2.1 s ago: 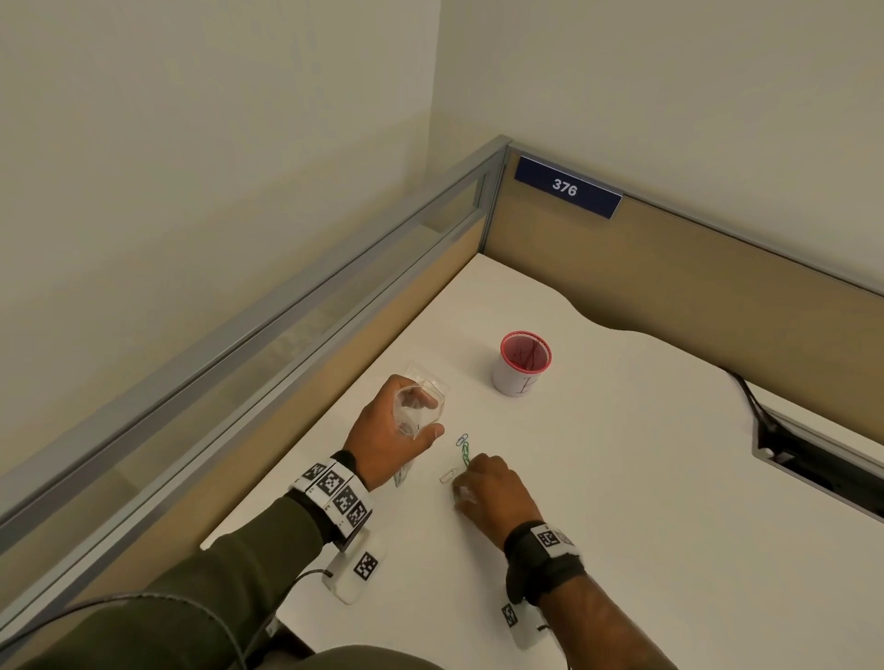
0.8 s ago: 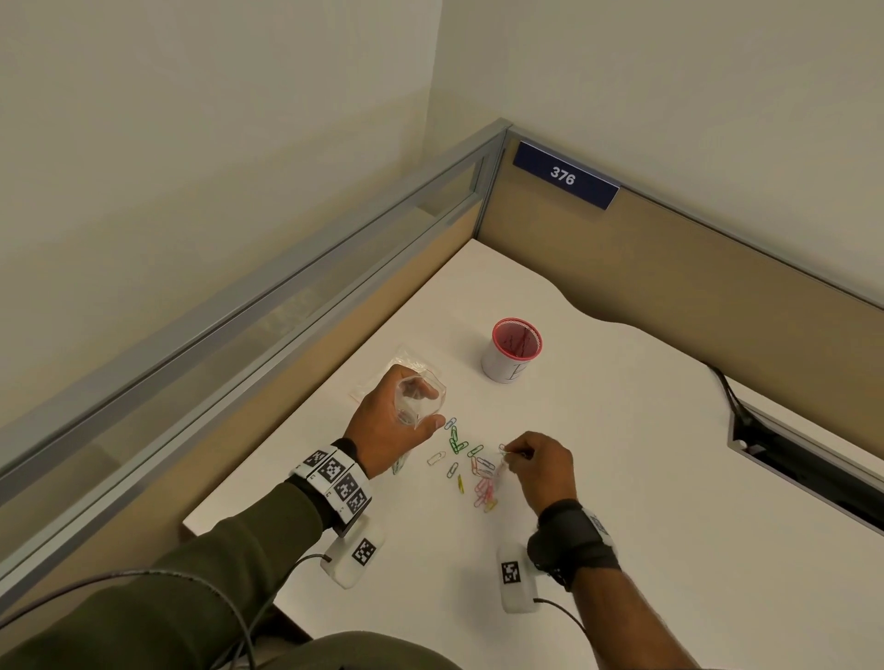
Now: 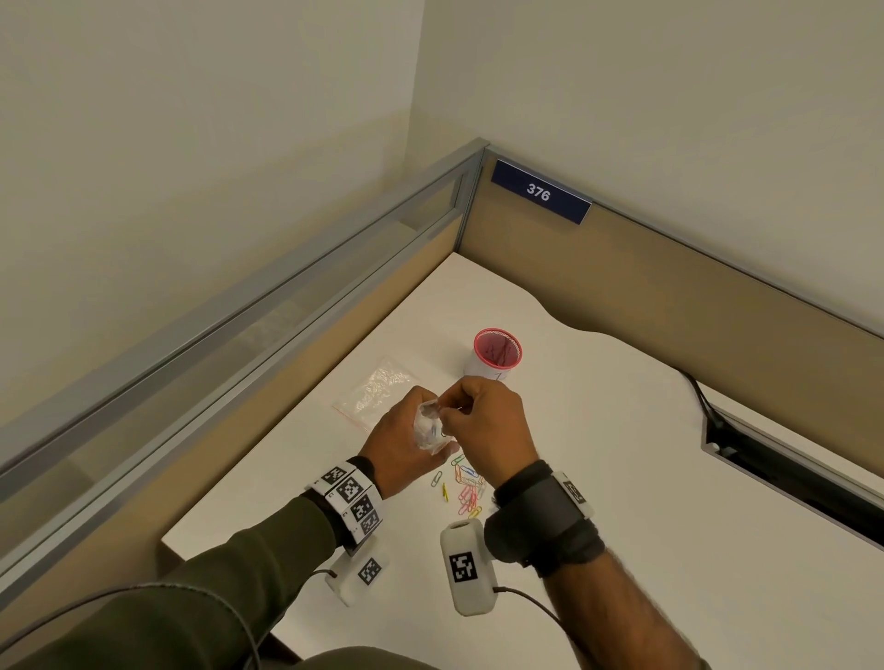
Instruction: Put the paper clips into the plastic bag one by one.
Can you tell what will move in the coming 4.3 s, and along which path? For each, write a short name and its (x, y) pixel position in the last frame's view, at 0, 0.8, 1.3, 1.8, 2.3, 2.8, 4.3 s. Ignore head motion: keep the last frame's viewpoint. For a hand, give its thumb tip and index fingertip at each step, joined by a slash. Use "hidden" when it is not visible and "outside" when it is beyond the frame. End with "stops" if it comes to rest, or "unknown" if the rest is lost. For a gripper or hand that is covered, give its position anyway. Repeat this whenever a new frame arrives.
clear zip plastic bag: (431, 428) (383, 410) (396, 412) (399, 414) (398, 416) (396, 413) (424, 410)
left hand: (456, 442)/(441, 407) (405, 420)/(390, 391) (420, 421)/(402, 393) (423, 423)/(408, 395) (423, 426)/(407, 396) (420, 420)/(405, 391) (447, 422)/(433, 389)
right hand: (446, 408)/(440, 407) (441, 438)/(421, 423) (489, 481)/(472, 470) (480, 477)/(483, 472) (444, 478)/(465, 475) (477, 469)/(472, 471) (448, 377)/(442, 376)

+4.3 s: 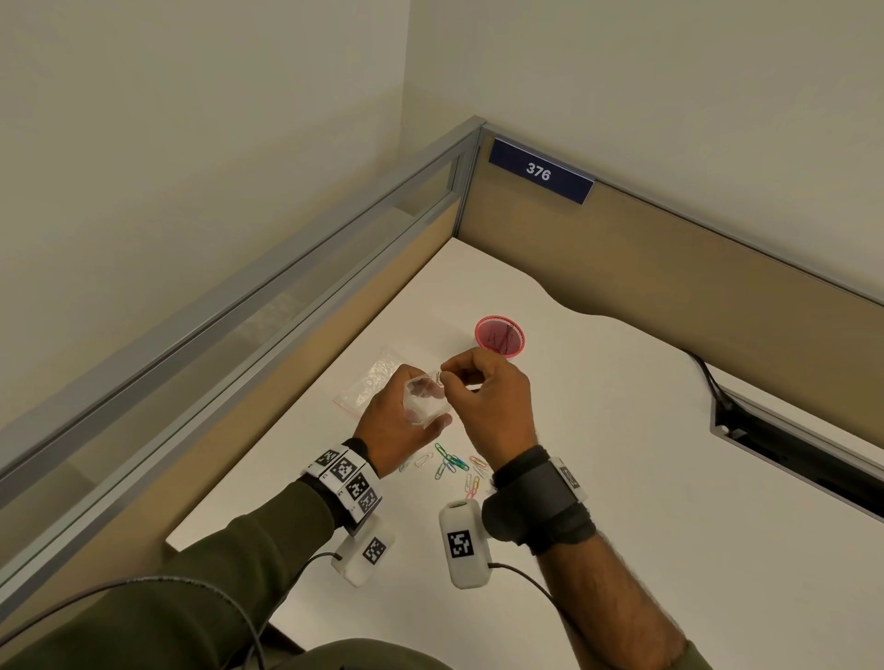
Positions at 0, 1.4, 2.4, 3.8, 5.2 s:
clear zip plastic bag: (424, 405) (400, 406) (396, 405) (414, 415) (414, 412)
left hand: (449, 416)/(433, 382) (427, 413)/(409, 384) (422, 414)/(403, 385) (437, 425)/(422, 396) (437, 422)/(422, 393)
right hand: (447, 371)/(441, 370) (495, 476)/(477, 461) (475, 487)/(464, 484) (478, 401)/(469, 398) (451, 491)/(457, 478)

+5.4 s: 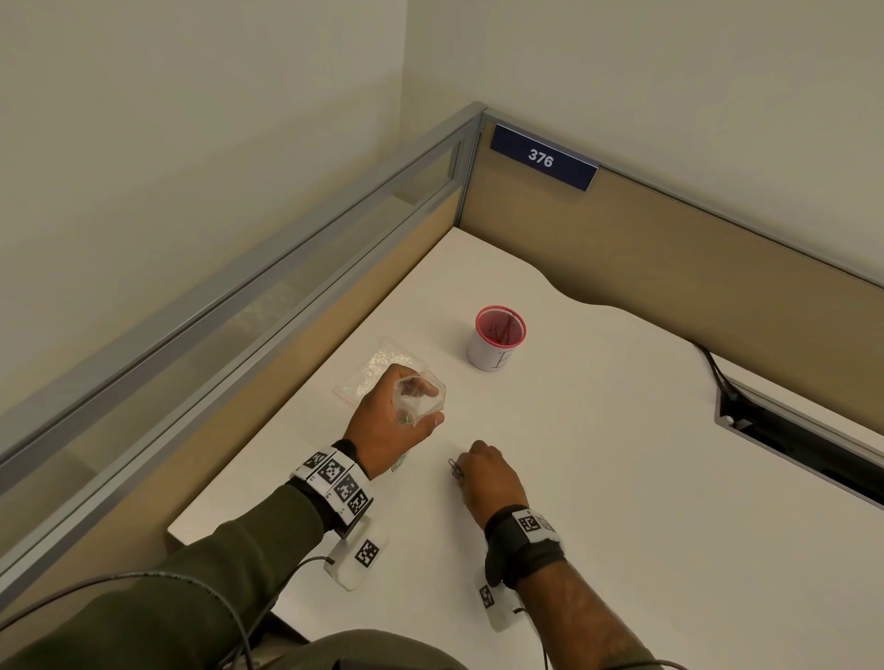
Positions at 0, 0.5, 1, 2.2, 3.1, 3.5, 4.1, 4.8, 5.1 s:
right hand: (464, 472)/(463, 472) (478, 452)/(473, 451) (473, 386)/(467, 379) (481, 480)/(451, 458) (465, 489)/(462, 491) (470, 468)/(466, 470) (439, 377)/(435, 373) (470, 494)/(461, 475) (477, 470)/(471, 473)

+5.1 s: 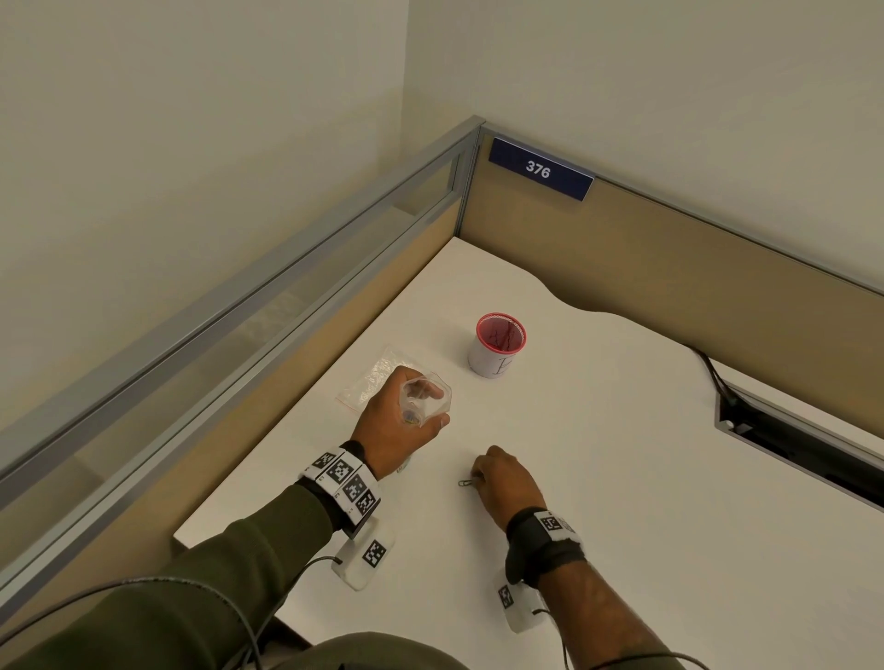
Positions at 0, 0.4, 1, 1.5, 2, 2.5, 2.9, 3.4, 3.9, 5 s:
right hand: (479, 474)/(474, 478) (485, 476)/(484, 474) (484, 430)/(484, 431) (467, 380)/(463, 375) (467, 476)/(481, 474) (471, 471)/(477, 472) (469, 477)/(473, 472) (473, 479)/(476, 476) (484, 431)/(477, 424) (465, 488)/(464, 482)

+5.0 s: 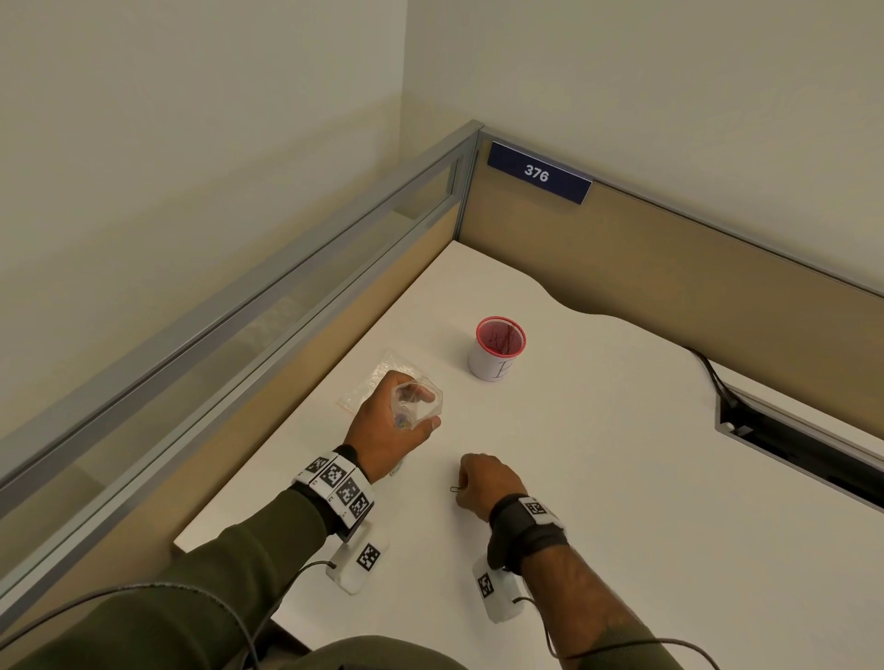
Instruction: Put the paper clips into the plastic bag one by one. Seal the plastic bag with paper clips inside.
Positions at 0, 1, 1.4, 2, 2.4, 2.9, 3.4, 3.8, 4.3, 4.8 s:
clear zip plastic bag: (413, 409) (418, 417) (404, 428) (339, 442) (367, 421) (427, 432) (481, 485) (459, 439) (460, 436) (468, 433)
left hand: (436, 420)/(421, 393) (445, 429)/(429, 396) (426, 439)/(412, 412) (368, 445)/(350, 419) (393, 436)/(376, 400) (450, 470)/(419, 383) (473, 453)/(462, 450) (450, 420)/(434, 420) (440, 410)/(442, 402) (442, 399)/(439, 400)
right hand: (466, 492)/(465, 486) (437, 402)/(432, 401) (473, 436)/(466, 428) (438, 495)/(430, 476) (393, 405)/(403, 426) (449, 411)/(446, 420) (503, 429)/(492, 430) (501, 418)/(497, 420) (517, 397)/(511, 404) (507, 404)/(509, 404)

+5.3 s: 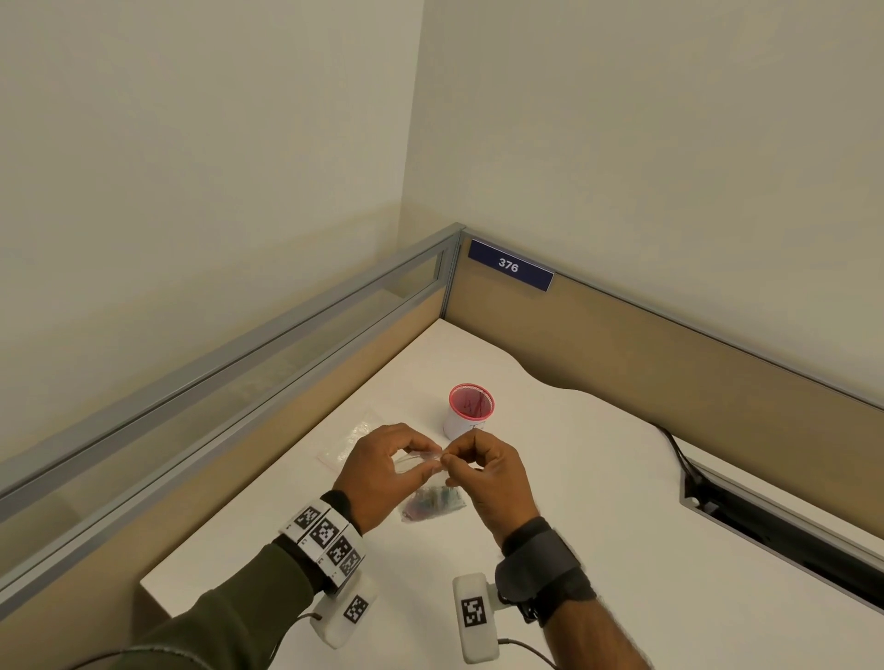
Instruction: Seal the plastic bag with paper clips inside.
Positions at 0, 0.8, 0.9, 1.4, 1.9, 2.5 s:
clear zip plastic bag: (431, 490) (429, 493) (428, 490) (430, 489) (423, 489) (403, 506)
left hand: (437, 465)/(434, 449) (433, 467)/(428, 462) (428, 466)/(423, 461) (404, 462)/(402, 461) (392, 456)/(387, 457) (405, 464)/(398, 466)
right hand: (448, 456)/(445, 459) (447, 465)/(448, 470) (447, 466)/(449, 470) (456, 466)/(459, 472) (459, 473)/(461, 477) (423, 473)/(423, 477)

